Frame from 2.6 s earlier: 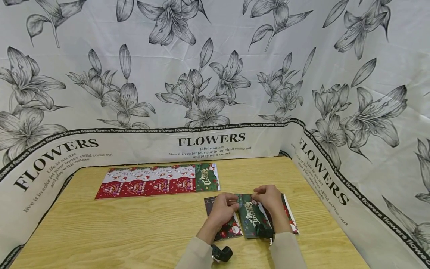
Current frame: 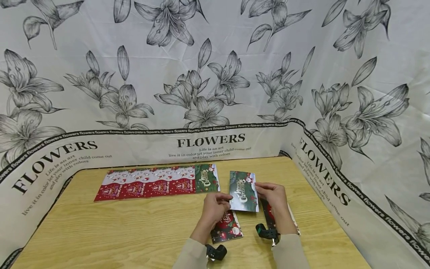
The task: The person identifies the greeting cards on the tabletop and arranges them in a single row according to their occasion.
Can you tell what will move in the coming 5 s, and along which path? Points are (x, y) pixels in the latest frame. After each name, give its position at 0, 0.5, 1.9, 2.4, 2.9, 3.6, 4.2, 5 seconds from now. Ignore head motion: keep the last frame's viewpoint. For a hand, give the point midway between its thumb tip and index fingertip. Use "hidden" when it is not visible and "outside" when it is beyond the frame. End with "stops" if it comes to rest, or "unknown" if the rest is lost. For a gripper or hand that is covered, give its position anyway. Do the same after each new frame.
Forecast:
green Christmas card: (243, 191) (236, 184) (230, 176) stops
left hand: (238, 202) (231, 196) (225, 183) (225, 183) (224, 184) (224, 185) (225, 185) (228, 184)
right hand: (261, 184) (254, 190) (248, 183) stops

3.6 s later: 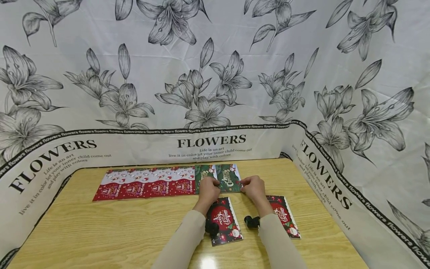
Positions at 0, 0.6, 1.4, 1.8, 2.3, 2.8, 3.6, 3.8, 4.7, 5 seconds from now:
dark Christmas card with red circle: (224, 219) (224, 219) (224, 219) (224, 219) (224, 219) (224, 219) (224, 219) (221, 219) (217, 216) (216, 216)
left hand: (224, 186) (225, 186) (228, 185) (229, 184) (224, 183) (216, 192) (210, 201) (212, 201) (209, 201) (207, 200)
right hand: (247, 185) (247, 185) (246, 186) (246, 185) (249, 184) (240, 192) (236, 198) (234, 199) (232, 198) (230, 198)

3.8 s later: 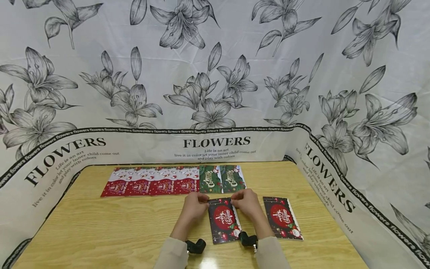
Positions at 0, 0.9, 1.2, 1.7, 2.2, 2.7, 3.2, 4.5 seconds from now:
dark Christmas card with red circle: (224, 219) (221, 215) (220, 215) (222, 212) (226, 203) (228, 200) (222, 191) (213, 185)
left hand: (216, 200) (213, 200) (211, 199) (213, 197) (218, 203) (219, 208) (216, 202) (208, 195)
right hand: (238, 199) (236, 198) (234, 198) (237, 194) (245, 188) (248, 186) (241, 187) (232, 194)

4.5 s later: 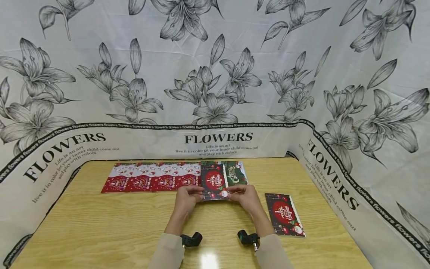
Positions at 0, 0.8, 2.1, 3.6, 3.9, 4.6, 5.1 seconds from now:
dark Christmas card with red circle: (214, 182) (220, 183) (252, 172) (256, 174) stops
left hand: (210, 192) (216, 192) (249, 180) (254, 183) (254, 185) stops
right hand: (234, 191) (239, 193) (272, 181) stops

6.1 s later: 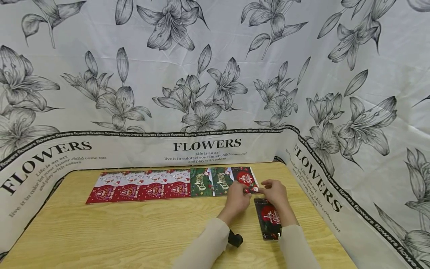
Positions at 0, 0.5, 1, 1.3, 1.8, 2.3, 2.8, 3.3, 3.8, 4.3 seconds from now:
dark Christmas card with red circle: (271, 217) (271, 217) (271, 217) (272, 217) (272, 217) (269, 217) (265, 212) (266, 210) (269, 203) (271, 201)
left hand: (256, 191) (261, 199) (263, 203) (264, 203) (265, 204) (260, 204) (255, 201) (255, 199) (261, 208) (263, 211)
right hand: (267, 186) (277, 193) (283, 198) (283, 200) (280, 200) (278, 198) (276, 196) (276, 194) (283, 191) (288, 190)

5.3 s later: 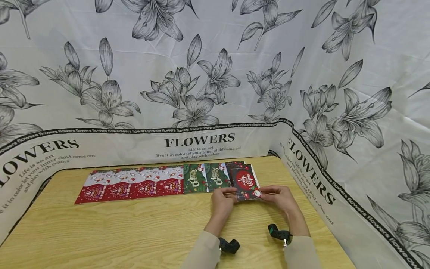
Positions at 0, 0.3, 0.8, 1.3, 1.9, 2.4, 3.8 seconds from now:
dark Christmas card with red circle: (246, 182) (245, 181) (249, 180) (256, 173) stops
right hand: (266, 192) (265, 191) (269, 189) (276, 180) (281, 179) (280, 180) (278, 182)

